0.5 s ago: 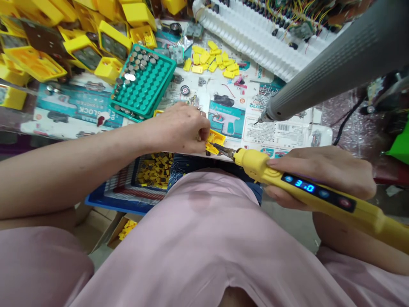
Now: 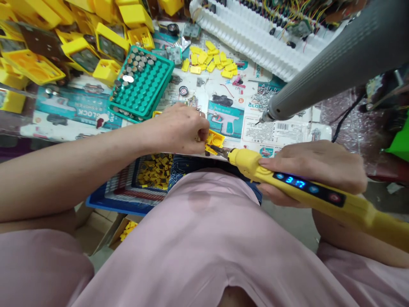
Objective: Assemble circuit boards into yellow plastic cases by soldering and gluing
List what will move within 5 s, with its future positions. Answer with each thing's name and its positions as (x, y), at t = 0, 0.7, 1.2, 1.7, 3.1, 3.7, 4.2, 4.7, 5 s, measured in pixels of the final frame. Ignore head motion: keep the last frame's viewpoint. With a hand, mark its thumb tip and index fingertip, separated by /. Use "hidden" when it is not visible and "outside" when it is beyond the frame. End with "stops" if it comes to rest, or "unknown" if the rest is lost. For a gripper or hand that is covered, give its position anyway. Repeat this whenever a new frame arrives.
yellow soldering iron: (307, 189) (320, 185) (324, 187) (318, 191) (300, 202) (303, 202) (317, 204) (317, 198) (320, 194)
left hand: (205, 145)/(200, 142) (202, 144)/(199, 142) (199, 137)/(198, 141) (199, 136)/(202, 144) (201, 137)/(196, 143) (206, 138)/(197, 145) (205, 137)/(198, 146) (205, 136)/(199, 145) (183, 102)/(186, 106)
right hand: (257, 183)/(260, 167) (268, 181)/(275, 164) (270, 179)/(277, 160) (270, 178)/(280, 165) (256, 185)/(261, 176) (262, 185)/(262, 176) (270, 187)/(278, 180) (264, 190)/(281, 174) (271, 180)/(282, 174)

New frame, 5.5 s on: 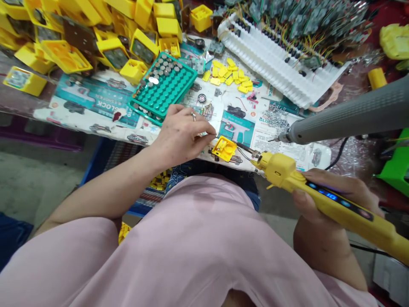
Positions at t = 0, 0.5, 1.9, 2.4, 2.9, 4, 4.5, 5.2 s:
yellow soldering iron: hidden hidden (327, 209) (379, 202) outside (344, 149) stops
left hand: (213, 134)/(210, 137) (215, 138)/(212, 142) (215, 142)/(213, 144) (214, 140)/(209, 143) (184, 85)/(180, 89) (271, 175)/(275, 174) (185, 114)/(187, 116) (194, 147)/(193, 145)

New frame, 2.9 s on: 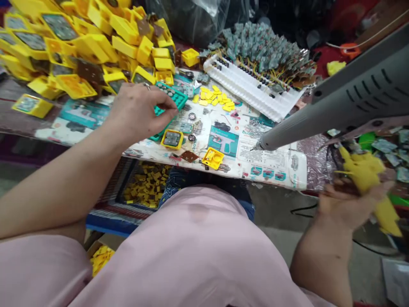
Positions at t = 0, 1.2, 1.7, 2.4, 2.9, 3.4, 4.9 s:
yellow soldering iron: (374, 189) (315, 155) stops
small round black and silver buzzer: (191, 137) (191, 137) (191, 137) (191, 137) (191, 137) (191, 137) (195, 147)
left hand: (176, 108)/(174, 110) (250, 178)/(254, 176) (177, 129)/(179, 132) (186, 158)/(185, 156) (183, 162)/(189, 160) (188, 161)/(193, 158) (182, 168)/(186, 163)
right hand: (399, 189)/(355, 192) (239, 188)/(249, 160) unknown

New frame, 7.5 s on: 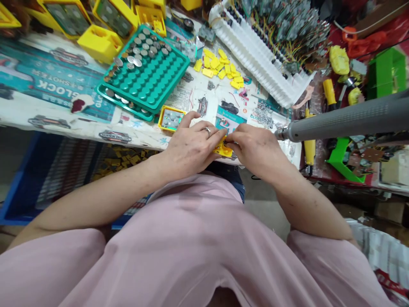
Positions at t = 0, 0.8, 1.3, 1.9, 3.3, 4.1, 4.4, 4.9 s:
small green and brown circuit board: hidden hidden (209, 147) (227, 131) (244, 149) (248, 150) (248, 150) (244, 152)
left hand: (221, 149)/(226, 131) (197, 143)/(205, 138) (208, 149)/(213, 136) (219, 140)/(228, 111) (225, 152)/(230, 141) (228, 146)/(229, 150) (232, 154)/(235, 150) (214, 152)/(229, 146)
right hand: (231, 142)/(228, 146) (216, 153)/(211, 137) (218, 148)/(215, 143) (228, 149)/(224, 148) (244, 159)/(242, 149) (247, 159)/(245, 153) (247, 152)/(245, 149) (241, 162)/(240, 153)

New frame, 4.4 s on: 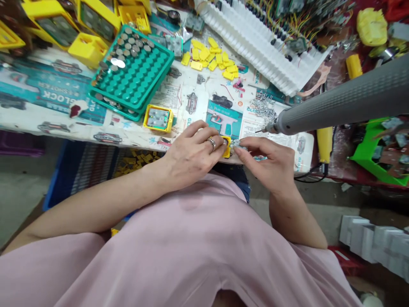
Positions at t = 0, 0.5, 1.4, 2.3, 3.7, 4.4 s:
small green and brown circuit board: (239, 148) (236, 150) (235, 147) (228, 143) (235, 143) (229, 145)
left hand: (221, 153)/(226, 148) (204, 151)/(221, 144) (206, 151)/(220, 146) (208, 155)/(218, 150) (208, 155)/(225, 149) (214, 154)/(221, 150)
right hand: (238, 150)/(237, 147) (234, 161)/(231, 151) (238, 160)/(230, 148) (228, 152)/(230, 146) (237, 134)/(236, 142) (228, 149)/(228, 144)

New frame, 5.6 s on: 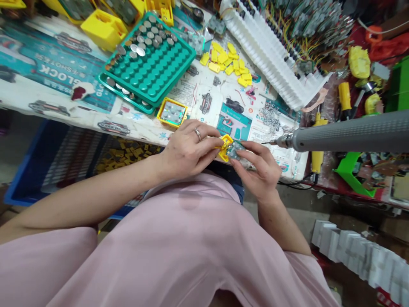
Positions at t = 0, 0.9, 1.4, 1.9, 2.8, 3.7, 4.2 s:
left hand: (218, 150)/(222, 144) (220, 158)/(229, 153) (219, 160)/(228, 155) (219, 160)/(230, 156) (216, 159)/(223, 155) (217, 157)/(218, 156) (220, 160)/(228, 156)

